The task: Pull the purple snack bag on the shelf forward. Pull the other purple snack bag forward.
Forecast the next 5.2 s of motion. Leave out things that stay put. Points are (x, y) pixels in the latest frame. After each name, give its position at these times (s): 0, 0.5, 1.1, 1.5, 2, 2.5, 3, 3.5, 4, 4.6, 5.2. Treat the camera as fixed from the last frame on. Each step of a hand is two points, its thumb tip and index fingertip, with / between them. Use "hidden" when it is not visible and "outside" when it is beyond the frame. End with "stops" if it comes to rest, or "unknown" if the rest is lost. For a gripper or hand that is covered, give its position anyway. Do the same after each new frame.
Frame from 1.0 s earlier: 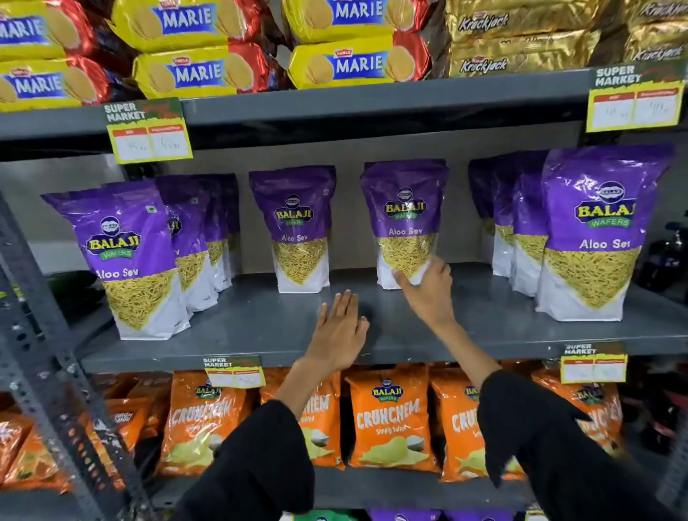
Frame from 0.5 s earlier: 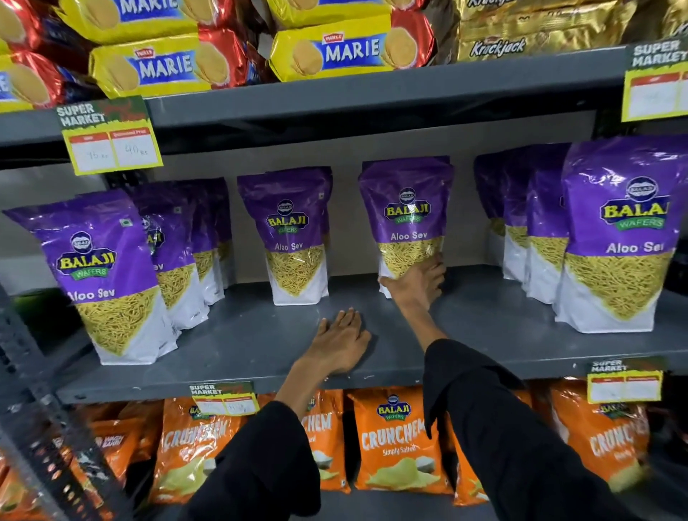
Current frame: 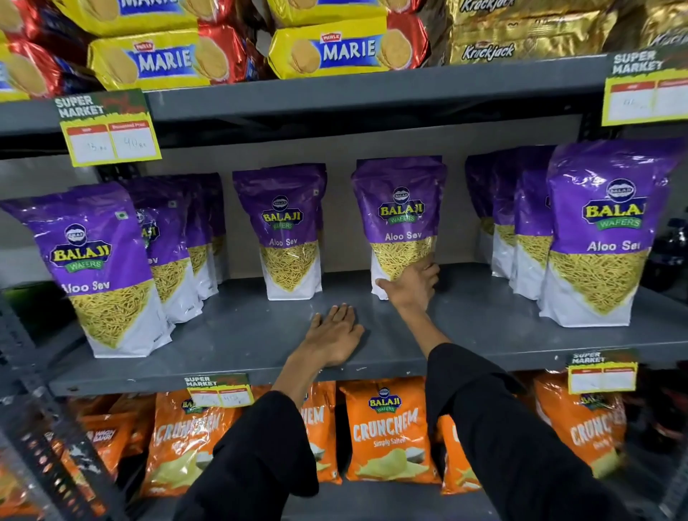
purple Balaji Aloo Sev bag: (401, 228) (415, 236) (431, 250) (434, 253) (433, 251) (425, 244) stops
left hand: (360, 323)/(352, 304) (362, 325)/(351, 304) (361, 325)/(351, 306) (362, 330)/(355, 320) (363, 329)/(356, 314) (360, 329)/(354, 311) (359, 329)/(353, 312) (360, 328)/(353, 310) (344, 327)/(338, 314) (226, 327)/(227, 322) (227, 329)/(231, 314)
right hand: (376, 284)/(437, 258) (385, 303)/(458, 271) (397, 329)/(479, 291) (408, 322)/(483, 295) (405, 334)/(478, 294) (399, 318)/(466, 286) (398, 315)/(464, 285) (397, 314)/(465, 285) (402, 319)/(439, 295) (255, 280)/(314, 261) (257, 284)/(317, 258)

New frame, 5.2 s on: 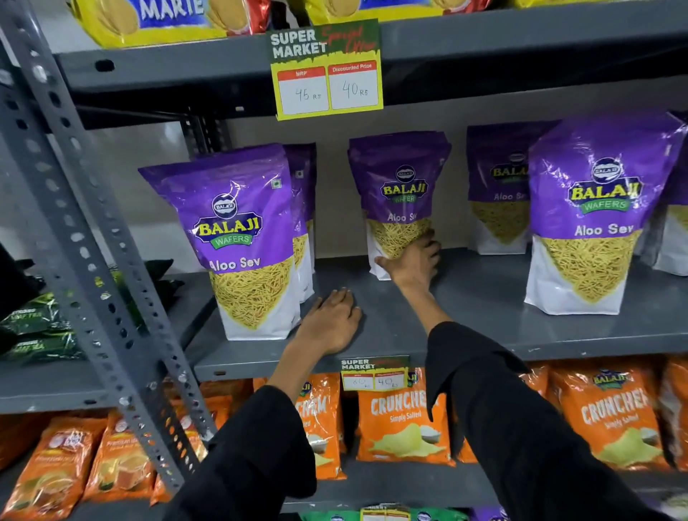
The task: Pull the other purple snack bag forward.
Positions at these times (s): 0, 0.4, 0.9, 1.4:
purple Balaji Aloo Sev bag: (400, 206) (402, 212) (411, 225) (414, 230)
right hand: (373, 262)/(435, 235) (374, 273)/(435, 245) (381, 295)/(447, 258) (384, 302)/(453, 262)

